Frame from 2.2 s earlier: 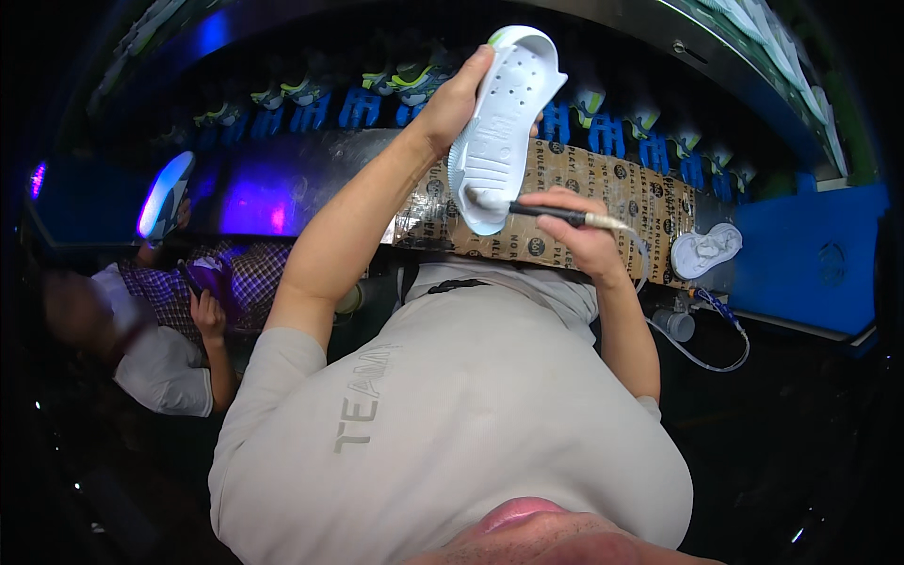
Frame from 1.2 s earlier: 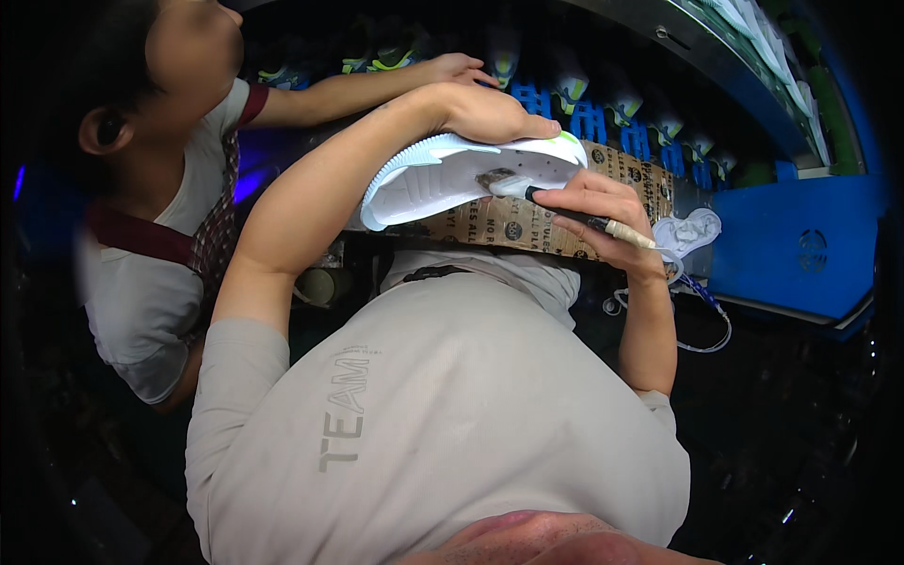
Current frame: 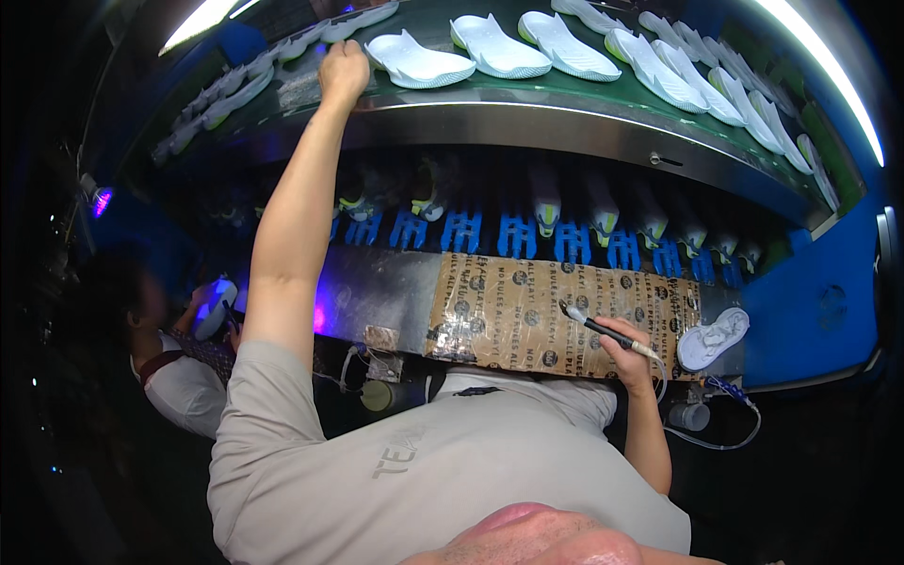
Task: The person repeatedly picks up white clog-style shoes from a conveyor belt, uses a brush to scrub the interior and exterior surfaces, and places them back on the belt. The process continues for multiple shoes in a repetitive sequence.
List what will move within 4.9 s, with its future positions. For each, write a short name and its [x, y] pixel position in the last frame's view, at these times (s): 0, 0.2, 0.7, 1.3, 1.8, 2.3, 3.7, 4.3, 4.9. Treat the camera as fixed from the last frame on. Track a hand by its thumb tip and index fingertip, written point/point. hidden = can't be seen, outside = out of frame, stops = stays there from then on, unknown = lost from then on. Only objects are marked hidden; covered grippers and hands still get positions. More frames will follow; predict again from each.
black-handled brush with hose: [607, 332] [595, 328] [575, 329] [575, 329] [579, 317] [582, 317] [524, 310] [556, 336] [589, 323]
white clog-style shoe with green heel: [420, 64] [433, 67] [461, 56] stops
white clog-style shoe with green heel: hidden hidden hidden [353, 34] [309, 95] [478, 333] [516, 270] [499, 301] [472, 301]
left hand: [371, 35]/[370, 45] [419, 46]/[394, 39] [354, 49]/[336, 25] [351, 46]/[334, 37] [256, 118]/[259, 110] [452, 279]/[499, 289] [538, 207]/[548, 232] [566, 268]/[540, 275] [540, 268]/[514, 277]
right hand: [603, 341]/[601, 323] [589, 335]/[589, 318] [568, 333]/[570, 316] [567, 330]/[569, 313] [571, 320]/[572, 305] [580, 317]/[574, 304] [512, 338]/[500, 317] [545, 352]/[529, 333] [577, 337]/[562, 319]

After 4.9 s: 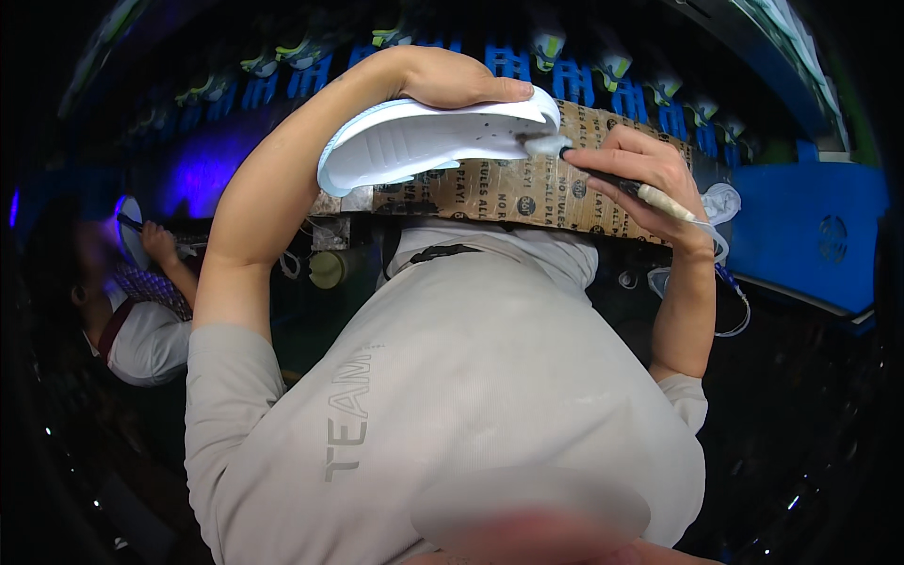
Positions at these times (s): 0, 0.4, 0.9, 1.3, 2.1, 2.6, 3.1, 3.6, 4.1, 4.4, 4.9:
black-handled brush with hose: [605, 174] [610, 165] [580, 167] [575, 167] [593, 115] [637, 152] [583, 158] [584, 171] [574, 162] stops
white clog-style shoe with green heel: [438, 138] [429, 124] [404, 149] [390, 120] [506, 204] outside outside outside outside outside hidden
white clog-style shoe with green heel: hidden hidden hidden hidden hidden hidden hidden hidden outside [194, 11] [409, 191]
left hand: [538, 97]/[493, 108] [481, 56]/[487, 86] [371, 151]/[420, 142] [336, 135]/[409, 117] [488, 192]/[517, 215] unknown
right hand: [586, 189]/[571, 165] [597, 178]/[591, 149] [576, 170]/[575, 158] [571, 171]/[571, 159] [586, 116]/[604, 95] [629, 143]/[639, 129] [578, 161]/[582, 143] [573, 161]/[576, 145] [567, 162]/[573, 145] [569, 158]/[574, 142] [580, 158]/[569, 142]

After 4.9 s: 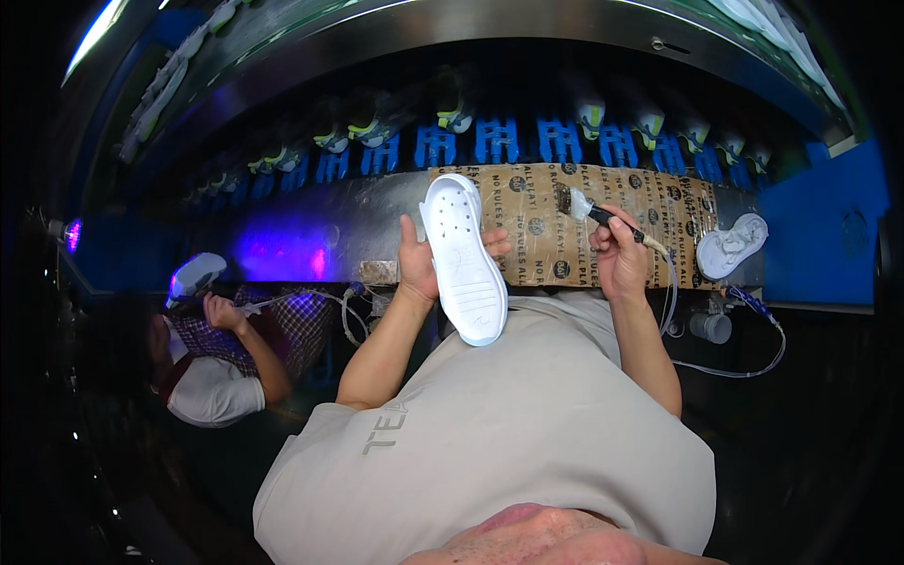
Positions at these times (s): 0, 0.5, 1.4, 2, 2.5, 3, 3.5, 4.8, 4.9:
black-handled brush with hose: [607, 219] [531, 207] [541, 234] [561, 239] [540, 232] [555, 226] [593, 221] [583, 234] [580, 236]
white clog-style shoe with green heel: [465, 260] [492, 225] [487, 200] [498, 166] [518, 204] [497, 211] [472, 216] outside outside
left hand: [413, 210]/[479, 206] [448, 195]/[494, 193] [436, 161]/[499, 155] [468, 95]/[527, 115] [556, 148]/[549, 164] [549, 168]/[534, 174] [530, 174]/[513, 178] [296, 10]/outside [291, 12]/outside
right hand: [611, 219]/[601, 206] [529, 200]/[515, 192] [543, 230]/[526, 214] [552, 250]/[535, 230] [525, 248]/[511, 227] [545, 244]/[530, 223] [580, 244]/[561, 221] [578, 241]/[578, 222] [577, 243]/[577, 223]

